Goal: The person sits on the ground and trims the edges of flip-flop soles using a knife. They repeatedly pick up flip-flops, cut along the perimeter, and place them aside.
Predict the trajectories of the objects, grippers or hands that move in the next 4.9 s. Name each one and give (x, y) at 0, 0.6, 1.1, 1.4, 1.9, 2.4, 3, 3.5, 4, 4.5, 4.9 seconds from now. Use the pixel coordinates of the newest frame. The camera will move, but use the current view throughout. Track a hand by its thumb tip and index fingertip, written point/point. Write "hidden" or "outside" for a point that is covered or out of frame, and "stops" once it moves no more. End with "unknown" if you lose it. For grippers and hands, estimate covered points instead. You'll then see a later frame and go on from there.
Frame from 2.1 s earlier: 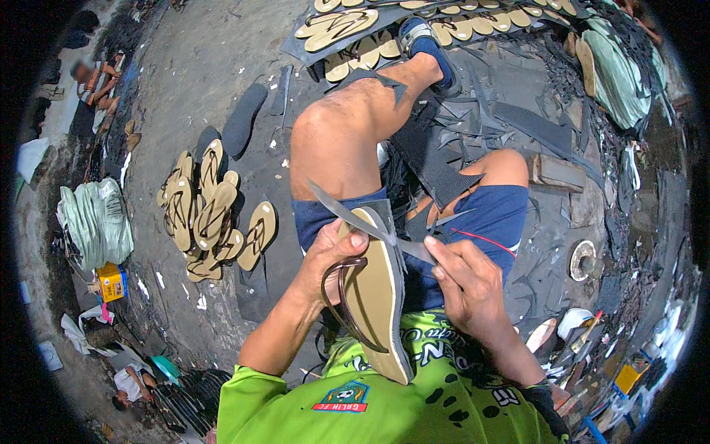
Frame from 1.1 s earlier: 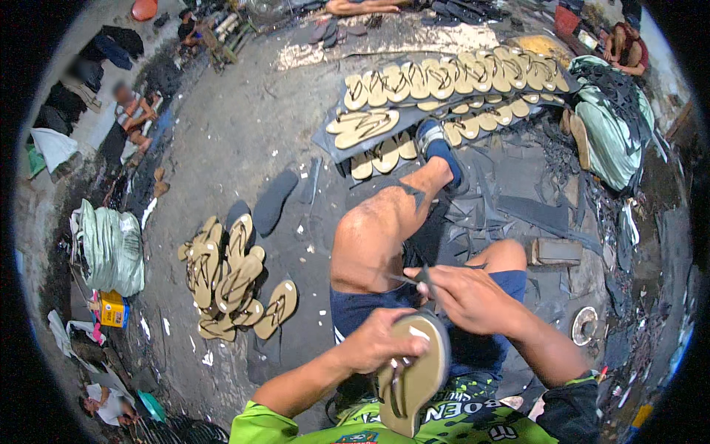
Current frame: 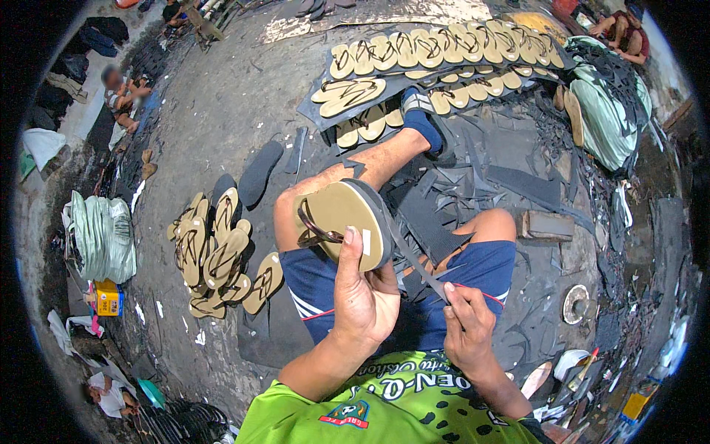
long knife with wooden handle: (417, 264) (405, 255) (391, 273) (399, 293) (396, 274) (479, 225) (557, 198) (544, 222) (561, 210) (447, 293) (440, 318)
tan flip-flop with brown straps: (342, 224) (349, 245) (356, 275) (357, 281) (369, 295) (234, 244) stops
gray rubber sheet with a row of tan flip-flops: (444, 49) (444, 49) (444, 49) (444, 49) (444, 49) (444, 49) (444, 49) (446, 48) (493, 110) (473, 184) (470, 195)
tan flip-flop with brown straps: (342, 60) (342, 60) (342, 60) (342, 60) (342, 60) (342, 60) (342, 60) (346, 32) (419, 128) (363, 271) (368, 298)
tan flip-flop with brown straps: (362, 57) (362, 57) (362, 57) (362, 57) (362, 57) (362, 57) (362, 57) (367, 40) (451, 122) (404, 232) (408, 257)
left hand: (343, 233)/(358, 220) (365, 265)/(376, 247) (383, 315)/(386, 291) (374, 318)/(381, 300) (386, 350)/(371, 317) (332, 206)/(312, 175) (340, 79)/(336, 77) (336, 43)/(337, 45) (445, 178)/(448, 168) (365, 283)/(383, 265) (370, 321)/(387, 306)
right hand: (443, 309)/(448, 286) (443, 303)/(443, 272) (427, 305)/(414, 273) (440, 325)/(434, 301) (411, 280)/(401, 254) (470, 255)/(474, 255) (530, 206)/(526, 209) (527, 227)/(519, 230) (538, 234)/(525, 230) (449, 338)/(440, 326) (445, 355)/(446, 341)

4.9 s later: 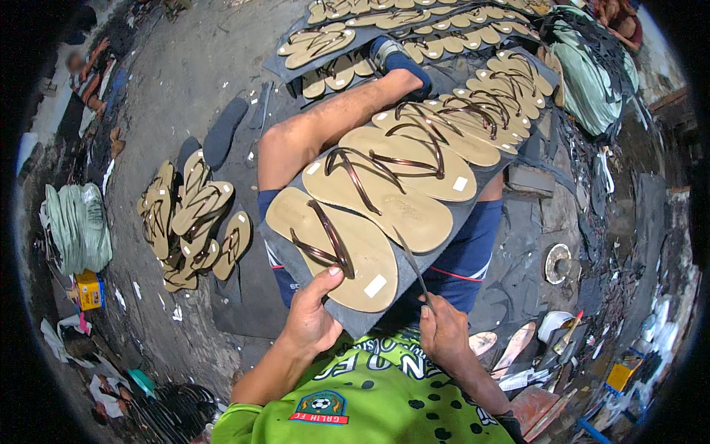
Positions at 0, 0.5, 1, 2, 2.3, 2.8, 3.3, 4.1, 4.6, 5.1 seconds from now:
long knife with wooden handle: (415, 270) (399, 258) (345, 222) (386, 257) (359, 263) (342, 234) (323, 222) (364, 185) (390, 225) (333, 253)
gray rubber sheet with a row of tan flip-flops: (444, 139) (438, 143) (425, 145) (461, 130) stops
tan flip-flop with brown straps: (333, 246) (333, 252) (334, 266) (304, 283) (329, 297) (335, 285) (344, 286) (321, 214) (337, 212) (323, 234)
tan flip-flop with brown straps: (377, 202) (380, 208) (381, 221) (393, 208) stops
left hand: (336, 273)/(355, 256) (337, 283)/(354, 263) (352, 305)/(352, 281) (251, 235)/(279, 232) (292, 241)/(322, 236) (303, 233)/(330, 225) (334, 247)/(351, 231) (331, 205)/(357, 191) (366, 226)/(381, 215) (349, 287)/(370, 260)
right hand: (423, 312)/(424, 296) (391, 288)/(385, 252) (354, 240)/(353, 221) (408, 310)/(388, 278) (403, 296)/(395, 267) (401, 265)/(385, 228) (406, 238)/(373, 209) (415, 257)/(413, 222) (437, 280)/(436, 245) (407, 286)/(385, 255)

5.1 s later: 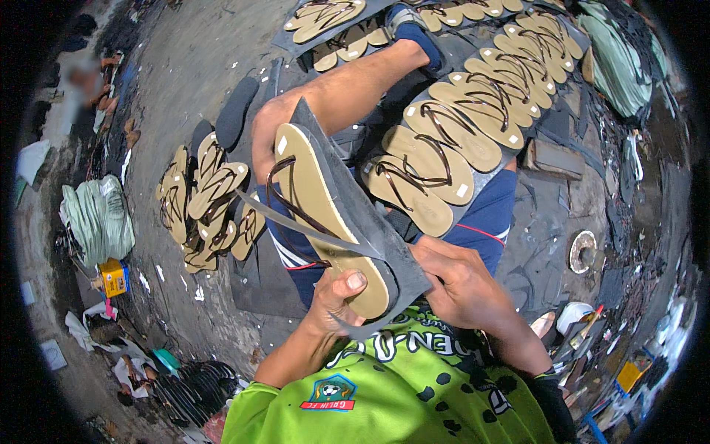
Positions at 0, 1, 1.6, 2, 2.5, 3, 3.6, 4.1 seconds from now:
long knife with wooden handle: (338, 242) (363, 107) (385, 284) (353, 220) (327, 193) (468, 118) (390, 216) (373, 190)
tan flip-flop with brown straps: (331, 220) (353, 226) (349, 280) (352, 273) (356, 283) (286, 122) (320, 166) (329, 201)
left hand: (354, 280)/(380, 248) (387, 319)/(378, 267) (293, 206)/(321, 206) (307, 203)/(329, 193) (336, 217)/(356, 209) (207, 180)/(225, 161) (306, 179)/(324, 160) (335, 227)/(353, 210)
right hand: (417, 279)/(394, 245) (364, 210)/(375, 176) (424, 309)/(416, 285) (409, 257)/(396, 220) (393, 224)/(384, 204) (472, 170)/(450, 152) (432, 268)/(433, 240) (422, 258)/(414, 212)

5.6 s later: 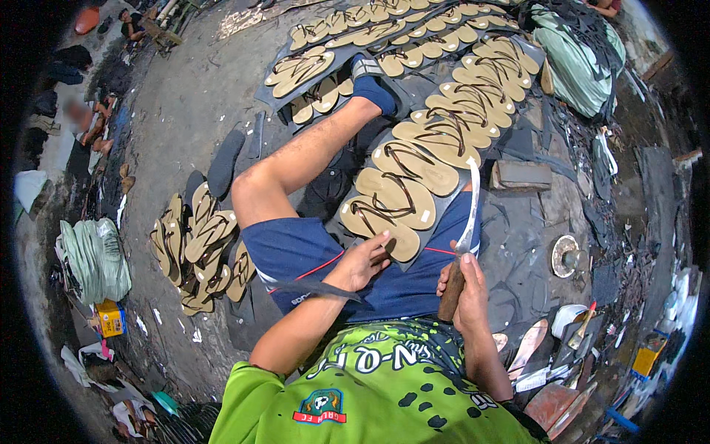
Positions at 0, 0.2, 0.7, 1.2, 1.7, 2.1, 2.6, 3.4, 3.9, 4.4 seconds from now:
long knife with wooden handle: (468, 228) (469, 229) (385, 164) (426, 270) (396, 300) (359, 274) (325, 233) (325, 198) (389, 279) (380, 294)
gray rubber sheet with a row of tan flip-flops: (449, 133) (446, 129) (433, 132) (417, 159) (421, 167) (421, 166) (430, 162) (447, 154) stops
tan flip-flop with brown straps: (379, 228) (369, 205) (316, 251) (315, 268) (315, 281) (312, 280) (314, 281) (305, 299) (307, 286) (314, 289)
left hand: (387, 232)/(391, 238) (399, 211)/(409, 211) (378, 287)/(380, 255) (347, 279)/(358, 259) (338, 299)/(348, 277) (344, 302)/(348, 273) (353, 309)/(360, 282) (319, 331)/(330, 306) (272, 246)/(289, 240) (291, 233)/(315, 232)
right hand: (467, 255)/(451, 245) (466, 258)/(449, 246) (385, 192)/(389, 157) (429, 318)/(420, 298) (412, 334)/(412, 323) (392, 320)/(384, 301) (338, 269)/(341, 253) (319, 257)/(318, 260) (406, 319)/(392, 302) (411, 314)/(397, 293)

